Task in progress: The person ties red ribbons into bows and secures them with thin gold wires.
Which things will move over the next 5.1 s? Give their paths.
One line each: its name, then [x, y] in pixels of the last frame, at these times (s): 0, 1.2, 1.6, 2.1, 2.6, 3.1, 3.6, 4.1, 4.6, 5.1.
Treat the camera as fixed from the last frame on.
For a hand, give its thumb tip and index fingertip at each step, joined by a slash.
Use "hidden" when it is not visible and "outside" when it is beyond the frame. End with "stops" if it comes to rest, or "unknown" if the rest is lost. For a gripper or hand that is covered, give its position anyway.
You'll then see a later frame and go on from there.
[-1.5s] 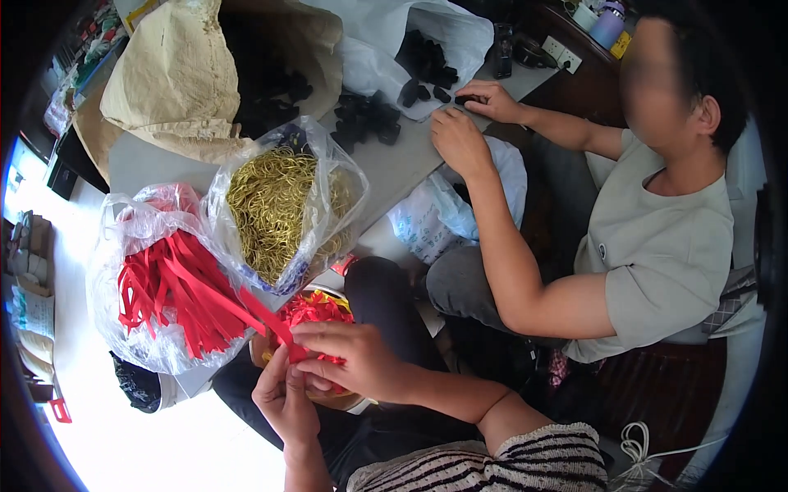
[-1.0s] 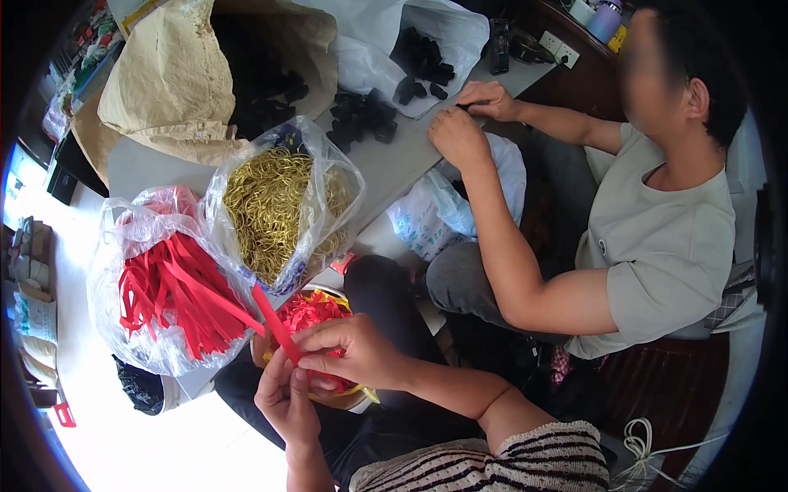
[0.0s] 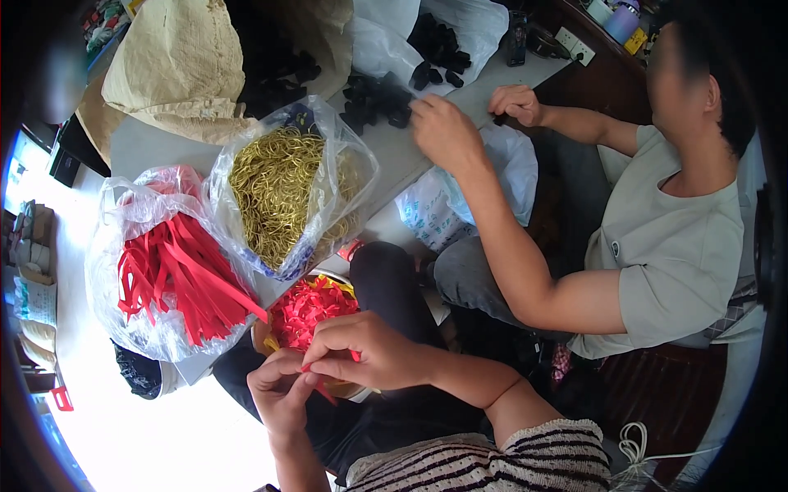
red ribbon strip: [313, 373] [297, 391] [298, 403] [292, 372] [292, 362] [277, 381] [280, 355] [286, 360] [286, 360] [310, 386]
thin gold wire: hidden hidden hidden [278, 192] [288, 335] [290, 358] [298, 356] [302, 360] [297, 356] [313, 373]
left hand: [315, 376]/[309, 365] [300, 384]/[295, 380] [301, 385]/[294, 382] [292, 362]/[280, 350] [292, 348]/[288, 338] [284, 381]/[284, 376] [287, 359]/[282, 343] [291, 368]/[291, 359] [292, 362]/[291, 349] [312, 389]/[306, 373]
right hand: [321, 372]/[311, 364] [322, 380]/[316, 371] [299, 197]/[297, 189] [270, 191]/[271, 190] [279, 329]/[274, 324] [306, 360]/[303, 354] [308, 363]/[302, 356] [307, 356]/[307, 355] [304, 361]/[302, 348] [314, 380]/[318, 371]

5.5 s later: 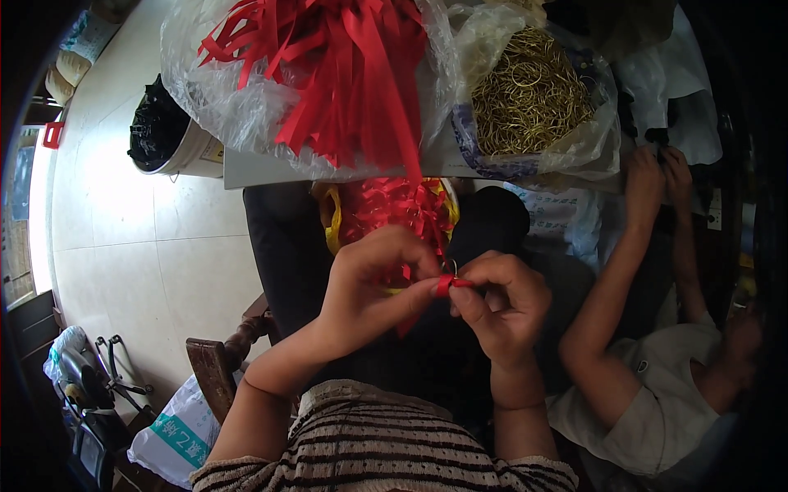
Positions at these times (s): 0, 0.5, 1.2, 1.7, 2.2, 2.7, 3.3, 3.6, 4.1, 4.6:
red ribbon strip: [446, 287] [450, 277] [440, 266] [444, 272] [442, 268] [438, 296] [438, 288] [429, 272] [426, 237] [424, 238]
thin gold wire: [453, 268] [448, 264] [441, 258] [437, 263] [441, 254] hidden hidden hidden hidden hidden
left hand: [434, 286]/[426, 264] [437, 288]/[433, 268] [433, 273]/[431, 263] [422, 279]/[422, 274] [428, 276]/[427, 271] [416, 293]/[387, 315] [413, 273]/[411, 276] [428, 292]/[429, 281] [420, 260]/[422, 242] [420, 259]/[419, 241]
right hand: [447, 291]/[461, 282] [468, 278]/[473, 277] [443, 272]/[459, 263] [465, 264]/[469, 266] [457, 262]/[460, 261] [460, 291]/[472, 289] [448, 282]/[461, 280] [433, 285]/[443, 270] [390, 301]/[390, 282] [408, 292]/[405, 286]

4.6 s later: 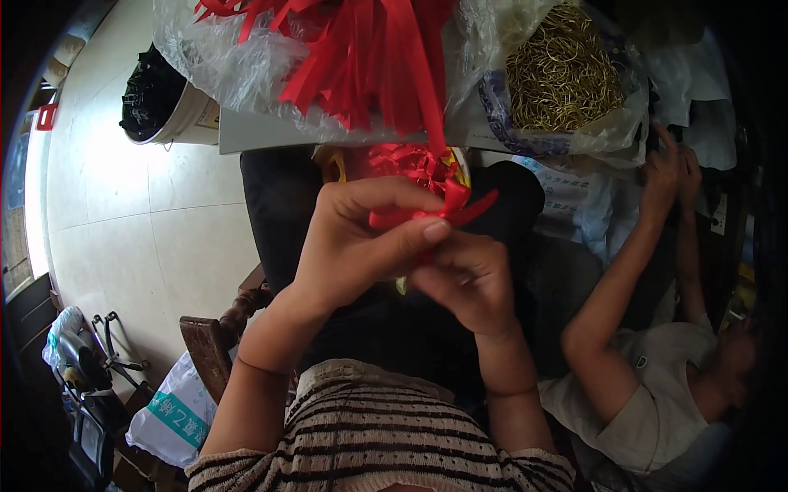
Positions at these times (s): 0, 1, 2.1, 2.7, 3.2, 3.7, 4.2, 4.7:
red ribbon strip: [448, 214] [461, 289] hidden hidden hidden hidden hidden hidden
red ribbon strip: hidden hidden [462, 92] [399, 295] [339, 285] [430, 209] [336, 220] [347, 260]
left hand: [443, 237]/[442, 217] [441, 276]/[410, 294] [399, 228]/[402, 208] [362, 306]/[356, 278] [307, 171]/[307, 160] [406, 229]/[407, 214] [280, 149]/[287, 142] [270, 130]/[275, 125]
right hand: [427, 273]/[423, 265] [483, 272]/[488, 274] [454, 133]/[463, 141] [380, 280]/[371, 191] [419, 331]/[402, 309] [406, 221]/[426, 162] [408, 321]/[389, 291] [432, 394]/[423, 388]

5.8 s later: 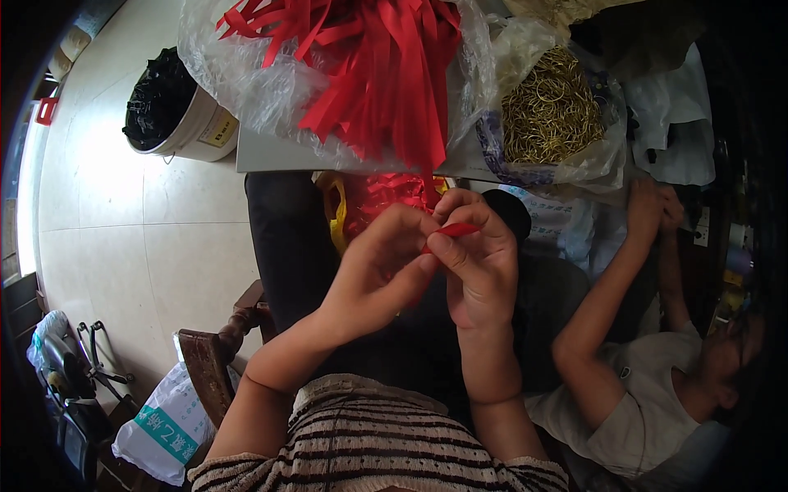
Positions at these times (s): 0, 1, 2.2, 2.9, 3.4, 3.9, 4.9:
red ribbon strip: [448, 232] [426, 272] [439, 298] [414, 301] [441, 291] [422, 278] [423, 260]
left hand: [428, 254]/[443, 237] [431, 274]/[435, 224] [425, 300]/[433, 283] [419, 293]/[418, 284] [446, 282]/[464, 265] [432, 287]/[432, 273] [432, 264]/[430, 249]
right hand: [441, 236]/[454, 214] [449, 268]/[446, 257] [452, 275]/[455, 261] [521, 121]/[527, 118] [497, 241]/[503, 237] [482, 281]/[475, 271] [450, 278]/[456, 260]

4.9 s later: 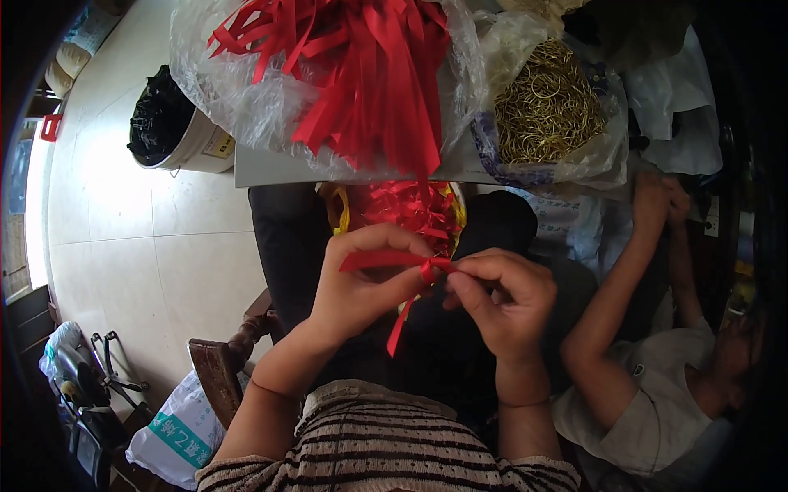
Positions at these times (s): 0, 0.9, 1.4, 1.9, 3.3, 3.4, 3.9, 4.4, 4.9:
red ribbon strip: [421, 268] [442, 297] [464, 284] [448, 278] [457, 279] [455, 279] [453, 284] [449, 316] [422, 285]
thin gold wire: [441, 268] [461, 283] [471, 272] [462, 293] hidden hidden hidden hidden hidden
left hand: [430, 272]/[428, 257] [434, 295]/[435, 279] [447, 295]/[455, 267] [427, 291]/[440, 275] [441, 289]/[445, 270] [442, 293]/[447, 271] [445, 299]/[440, 291] [430, 316]/[416, 328] [437, 300]/[438, 286]
right hand: [449, 286]/[454, 267] [449, 293]/[463, 285] [481, 292]/[480, 275] [483, 291]/[474, 267] [470, 273]/[480, 270] [468, 273]/[480, 267] [464, 274]/[472, 278] [467, 310]/[478, 311] [441, 303]/[444, 304]

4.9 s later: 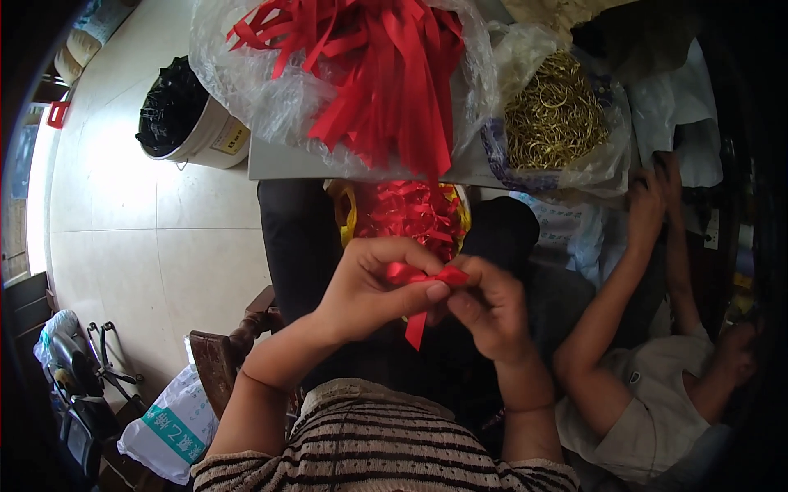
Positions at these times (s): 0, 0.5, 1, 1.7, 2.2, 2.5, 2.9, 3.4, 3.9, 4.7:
red ribbon strip: [431, 166] [431, 166] [436, 203] [411, 294] [435, 252] [464, 244] [460, 239] [423, 296] [410, 298] [421, 292]
left hand: [443, 295]/[444, 282] [425, 292]/[423, 279] [418, 292]/[440, 268] [380, 232]/[388, 221] [421, 258]/[440, 238] [412, 279]/[437, 241] [410, 268]/[422, 224] [419, 299]/[427, 285] [411, 295]/[416, 292] [412, 296]/[414, 278]
right hand: [447, 298]/[449, 299] [452, 234]/[447, 231] [450, 296]/[446, 271] [417, 325]/[413, 303] [440, 248]/[455, 224] [505, 232]/[528, 217] [432, 276]/[437, 259] [433, 303]/[436, 286] [430, 315]/[433, 303] [447, 295]/[451, 283]

